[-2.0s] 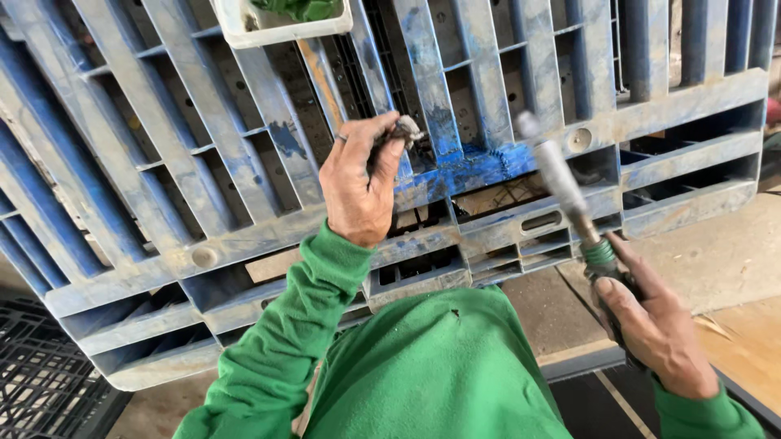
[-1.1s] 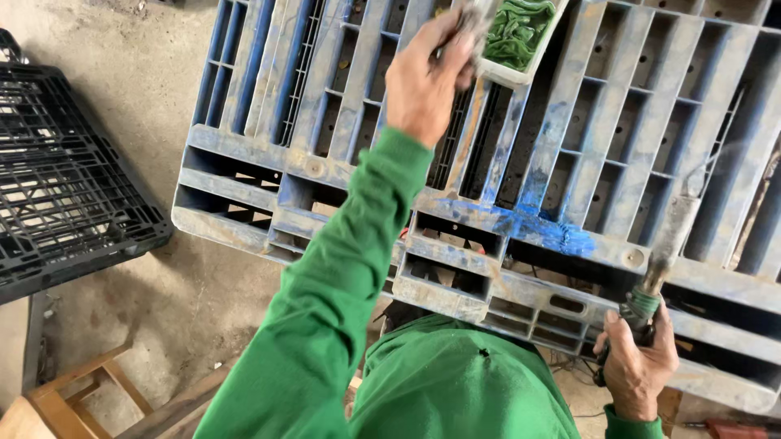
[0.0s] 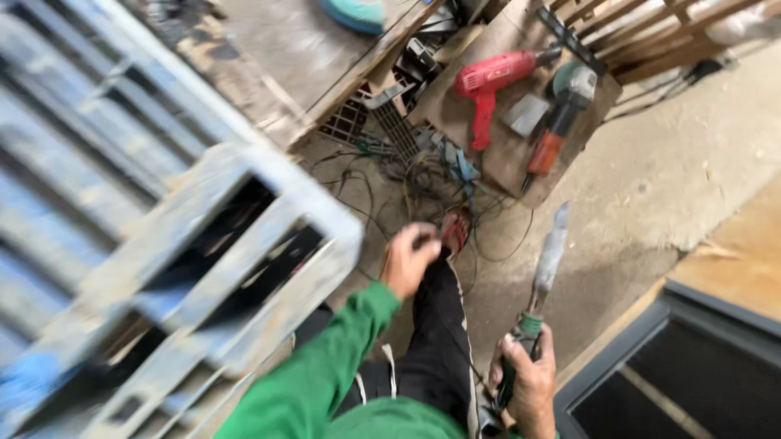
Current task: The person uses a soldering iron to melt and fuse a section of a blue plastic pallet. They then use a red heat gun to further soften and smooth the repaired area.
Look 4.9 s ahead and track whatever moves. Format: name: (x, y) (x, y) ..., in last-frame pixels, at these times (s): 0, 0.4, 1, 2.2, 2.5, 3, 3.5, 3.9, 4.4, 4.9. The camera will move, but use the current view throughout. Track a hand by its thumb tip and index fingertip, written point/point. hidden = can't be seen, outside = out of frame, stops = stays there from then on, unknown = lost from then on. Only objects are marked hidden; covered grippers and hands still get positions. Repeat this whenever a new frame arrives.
soldering iron with green handle: (537, 300) (573, 336) outside (709, 234) (708, 234) (651, 220) (642, 212) (665, 196) (668, 205) (679, 201)
red heat gun: (494, 78) (522, 90) (632, 309) (658, 154) (678, 130) (673, 175) (650, 255) (630, 271) (620, 255) (561, 228)
left hand: (436, 245)/(430, 229) (500, 153)/(481, 150) (561, 394)/(586, 349) (483, 284)/(475, 289) (485, 284)/(479, 278) (538, 294)/(524, 290) (567, 307)/(556, 311) (571, 313)/(566, 309) (573, 316)/(566, 313) (556, 316)/(545, 286)
right hand: (509, 337)/(521, 321) (529, 380)/(547, 363) outside/(648, 437) (668, 262)/(691, 249) (666, 262)/(689, 251) (640, 261)/(649, 232) (648, 257)/(645, 229) (665, 244)/(661, 217) (671, 256)/(666, 228) (676, 243)/(671, 219)

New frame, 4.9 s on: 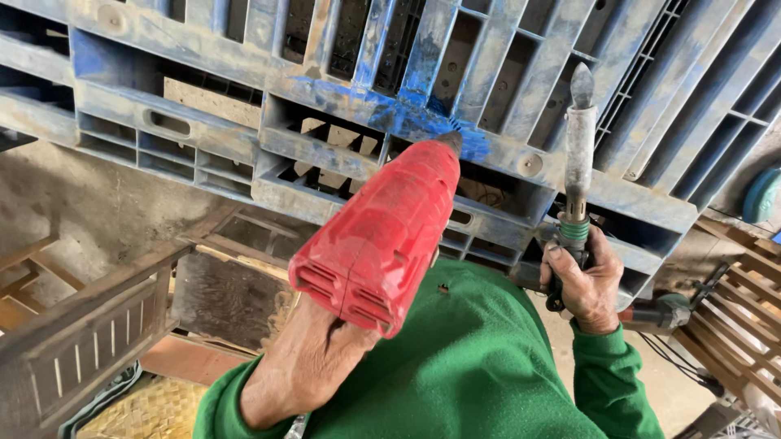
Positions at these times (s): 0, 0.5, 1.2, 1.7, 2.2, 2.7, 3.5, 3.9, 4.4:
soldering iron with green handle: (575, 205) (574, 206) (577, 202) (575, 209) (558, 207) (559, 206) (561, 206) (554, 204) (520, 211)
red heat gun: (384, 232) (380, 212) (373, 211) (381, 215) (370, 230) (384, 222) (406, 250) (396, 239) (400, 230)
left hand: (380, 318)/(385, 278) (365, 296)/(373, 258) (368, 300)/(377, 289) (380, 292)/(373, 312) (385, 304)/(391, 309) (398, 296)/(400, 302) (416, 321)/(421, 303) (410, 313)/(416, 309) (409, 302)/(412, 309)
right hand: (553, 248)/(561, 221) (551, 248)/(557, 224) (555, 246)/(561, 218) (552, 256)/(556, 228) (541, 252)/(545, 223) (539, 252)/(544, 224) (542, 250)/(544, 223) (536, 249)/(542, 224) (520, 261)/(534, 224)

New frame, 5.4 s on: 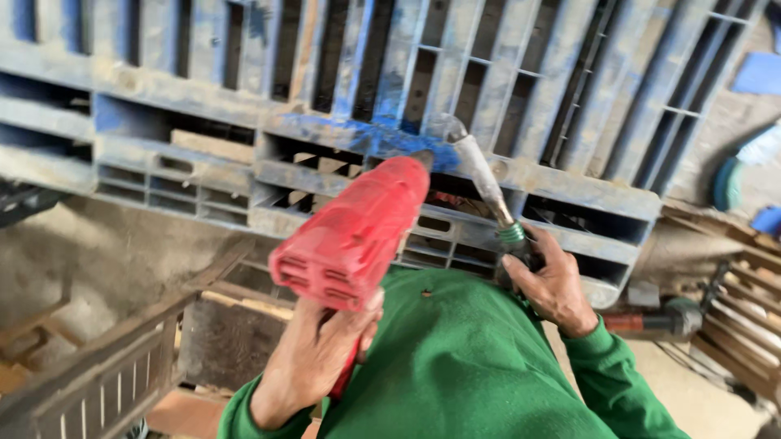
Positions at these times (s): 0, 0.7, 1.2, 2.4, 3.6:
soldering iron with green handle: (503, 213) (522, 209) (517, 223) (513, 219) (505, 232)
red heat gun: (358, 229) (368, 217) (372, 213) (367, 192) (395, 172)
left hand: (372, 298)/(373, 301) (372, 285)/(379, 282) (371, 285)/(376, 280) (376, 259)/(377, 264) (387, 240)/(384, 248)
right hand: (506, 260)/(517, 224) (520, 254)/(533, 224) (517, 267)/(528, 237) (511, 264)/(524, 237) (510, 290)/(528, 246)

